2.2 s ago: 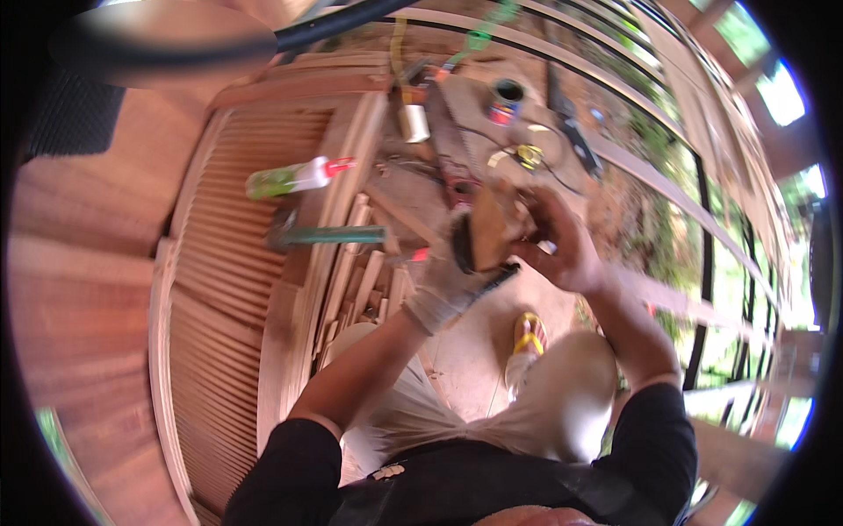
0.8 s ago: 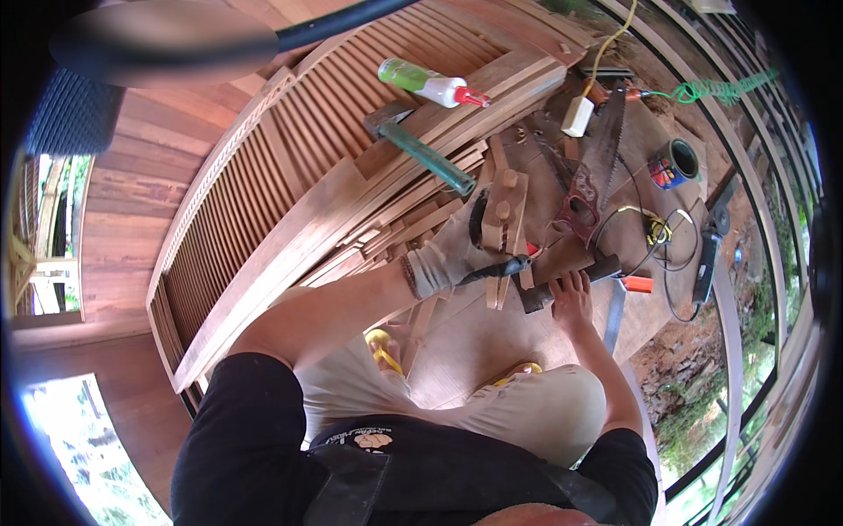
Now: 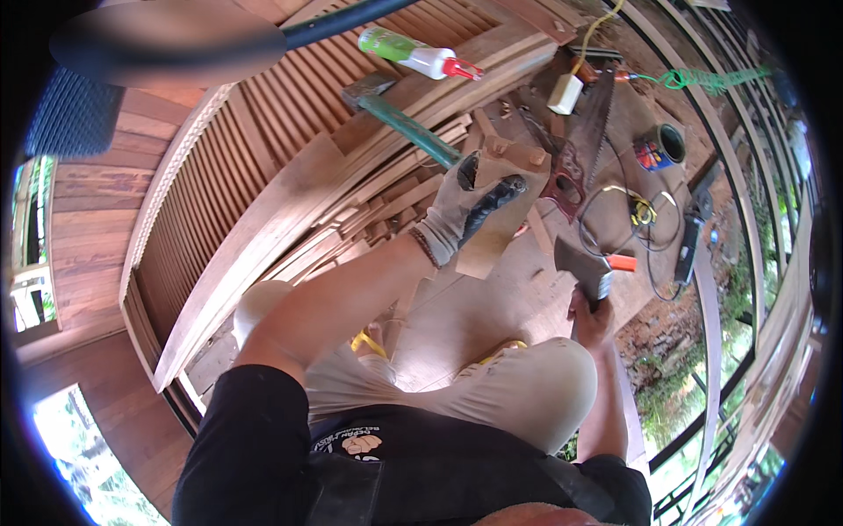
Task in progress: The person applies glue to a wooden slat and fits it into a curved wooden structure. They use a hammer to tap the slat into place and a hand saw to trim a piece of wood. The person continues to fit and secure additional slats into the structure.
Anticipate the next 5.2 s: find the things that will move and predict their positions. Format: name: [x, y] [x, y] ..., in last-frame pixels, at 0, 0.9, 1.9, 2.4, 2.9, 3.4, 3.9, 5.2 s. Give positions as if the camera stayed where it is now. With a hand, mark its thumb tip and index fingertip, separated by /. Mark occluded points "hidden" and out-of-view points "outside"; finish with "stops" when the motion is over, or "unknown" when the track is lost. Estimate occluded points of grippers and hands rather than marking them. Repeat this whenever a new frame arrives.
wide wooden plank with dowel ends: [501, 204] [571, 217] [571, 215] [576, 222] [575, 211] [577, 214] [575, 218] [577, 208]
hatchet: [587, 279] [674, 227] [671, 231] [662, 221] [665, 224] [669, 220] [664, 217] [678, 222]
left hand: [513, 187]/[508, 166] [556, 197]/[551, 196] [555, 196]/[552, 196] [555, 191]/[555, 189] [550, 187]/[554, 186] [552, 189]/[555, 188] [553, 192]/[554, 192] [548, 189]/[548, 185]
right hand: [575, 294]/[575, 290] [666, 241]/[682, 215] [661, 243]/[667, 226] [650, 252]/[678, 220] [658, 250]/[677, 219] [663, 233]/[668, 219] [658, 235]/[671, 217] [650, 239]/[671, 210]

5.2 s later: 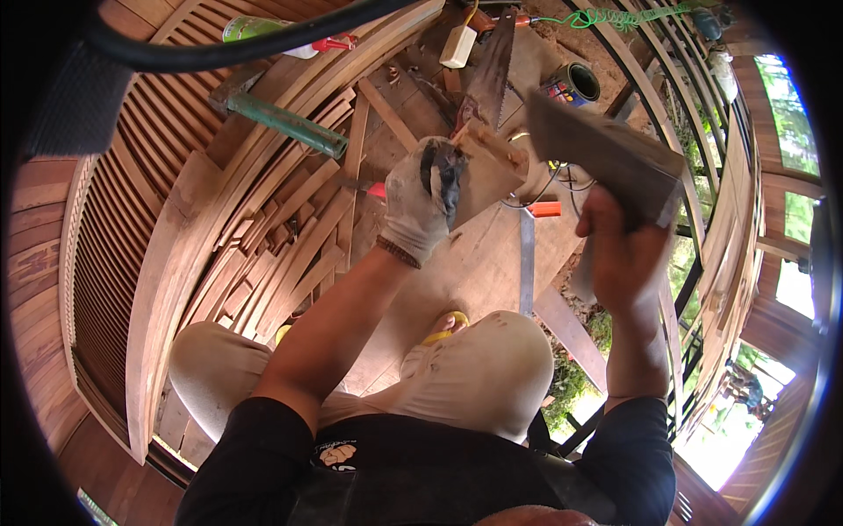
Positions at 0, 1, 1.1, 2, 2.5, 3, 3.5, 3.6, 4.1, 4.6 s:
wide wooden plank with dowel ends: [489, 171] [495, 174] [490, 172] [497, 184] [494, 192] [494, 184] [491, 195] [493, 196] stops
hatchet: [613, 171] [619, 163] [588, 164] [592, 160] [560, 153] [604, 135] [583, 159] stops
left hand: [451, 158]/[451, 151] [465, 169]/[455, 153] [461, 168]/[452, 153] [458, 167]/[458, 159] [455, 169]/[453, 157] [457, 172]/[457, 163] [461, 181]/[458, 170] [460, 182]/[457, 172] [464, 185]/[460, 176] [467, 186]/[463, 177]
right hand: [583, 196]/[603, 159] [585, 185]/[606, 164] [568, 187]/[594, 163] [558, 185]/[593, 152] [550, 184]/[583, 146] [572, 162]/[587, 130] [571, 179]/[588, 152] [565, 180]/[585, 156] [569, 184]/[583, 162] [573, 186]/[584, 165]

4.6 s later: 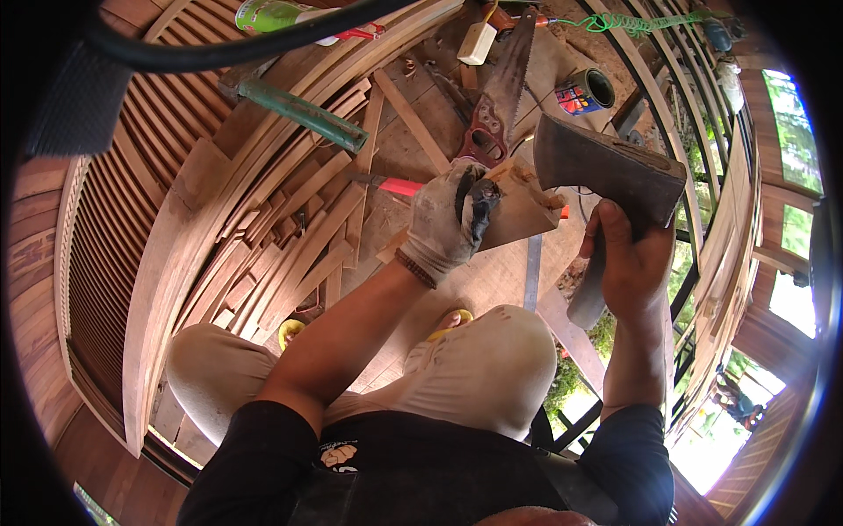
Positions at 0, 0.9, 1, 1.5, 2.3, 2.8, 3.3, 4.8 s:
wide wooden plank with dowel ends: [519, 206] [531, 213] [538, 220] [529, 207] [513, 182] [520, 196] [470, 204] [477, 190]
hatchet: [614, 178] [624, 177] [639, 196] [615, 168] [641, 187] [609, 187] [562, 147] [604, 274]
left hand: [492, 190]/[485, 179] [505, 193]/[501, 173] [507, 195]/[503, 175] [504, 188]/[497, 170] [480, 180]/[478, 170] [496, 197]/[491, 186] [446, 234]/[455, 225] [446, 131]/[480, 140]
right hand: [600, 201]/[609, 179] [619, 215]/[632, 176] [625, 218]/[640, 178] [610, 201]/[637, 150] [599, 194]/[618, 185] [581, 202]/[588, 187] [553, 130]/[550, 136] [576, 302]/[588, 276]

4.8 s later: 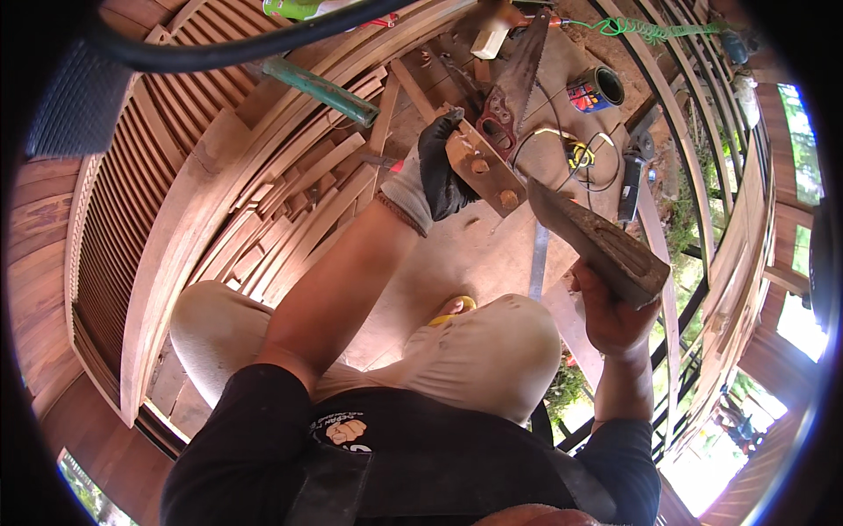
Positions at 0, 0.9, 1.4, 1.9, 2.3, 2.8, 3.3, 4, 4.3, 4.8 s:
wide wooden plank with dowel ends: [482, 167] [492, 158] [493, 157] [501, 157] [492, 177] [487, 166] [488, 85] [209, 55] [207, 81] [202, 79]
hatchet: [603, 247] [585, 227] [593, 224] [589, 228] [624, 224] [512, 234] hidden hidden hidden hidden
left hand: [454, 110]/[486, 120] [458, 105]/[488, 115] [463, 105]/[491, 118] [464, 106]/[494, 118] [468, 127]/[491, 139] [452, 120]/[499, 137] [440, 33]/[506, 44] [219, 70]/[225, 62] [193, 84]/[199, 86] [190, 88]/[197, 85]
right hand: [575, 275]/[587, 249] [573, 261]/[588, 231] [569, 248]/[587, 221] [572, 252]/[589, 230] [603, 244]/[606, 244] [496, 250]/[508, 237] [566, 194]/[562, 173] [221, 63]/[250, 38] [199, 84]/[220, 75] [195, 83]/[215, 76]

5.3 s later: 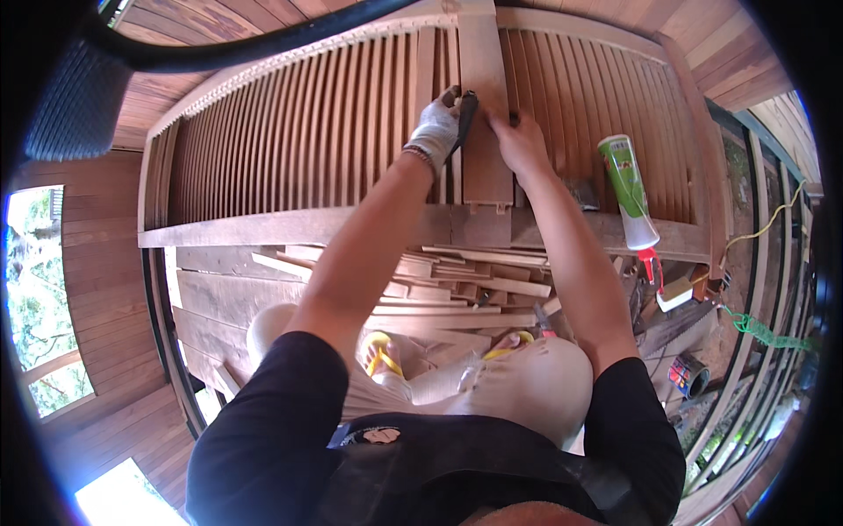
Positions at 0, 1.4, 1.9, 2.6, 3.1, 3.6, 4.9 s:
wide wooden plank with dowel ends: [485, 112] [491, 137] [491, 129] [485, 101] [491, 99] [497, 105] [489, 103]
left hand: [457, 105]/[456, 108] [464, 265]/[460, 206] [470, 266]/[460, 197] [472, 266]/[460, 196] [483, 263]/[464, 195] [464, 237]/[463, 193] [457, 34]/[446, 5]
right hand: [476, 110]/[495, 114] [473, 126]/[522, 120] [466, 141]/[517, 106] [467, 143]/[517, 96] [468, 140]/[520, 92] [467, 91]/[513, 69] [470, 99]/[507, 79]

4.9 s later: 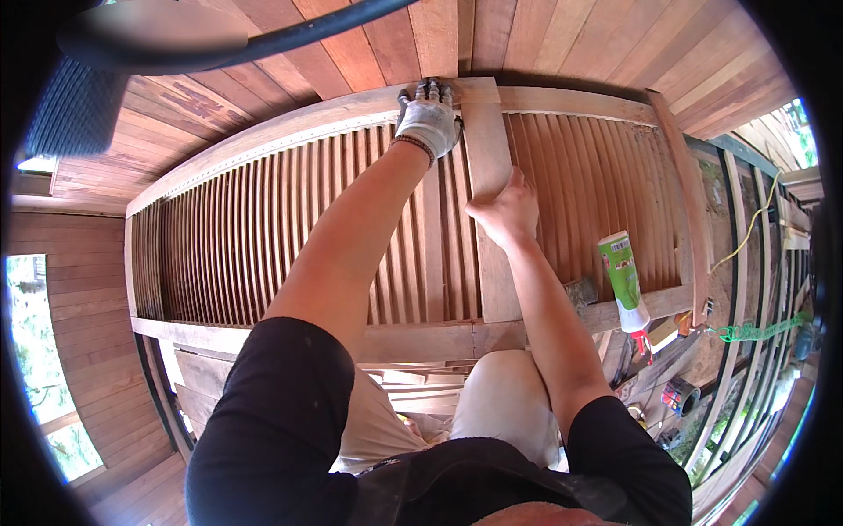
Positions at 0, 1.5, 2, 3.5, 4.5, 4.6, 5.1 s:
wide wooden plank with dowel ends: [493, 204] [500, 197] [501, 229] [498, 204] stops
narrow wooden slat: [432, 224] [432, 224] [432, 224] [446, 213] [467, 207] [473, 208] [478, 208]
left hand: [456, 122]/[442, 86] [437, 355]/[417, 302] [451, 357]/[434, 305] [448, 231]/[435, 224] [468, 230]/[461, 208] [471, 231]/[465, 207] [476, 226]/[472, 219]
right hand: [475, 202]/[509, 176] [478, 197]/[523, 162] [518, 282]/[533, 247] [511, 254]/[529, 221] [500, 227]/[525, 196] stops

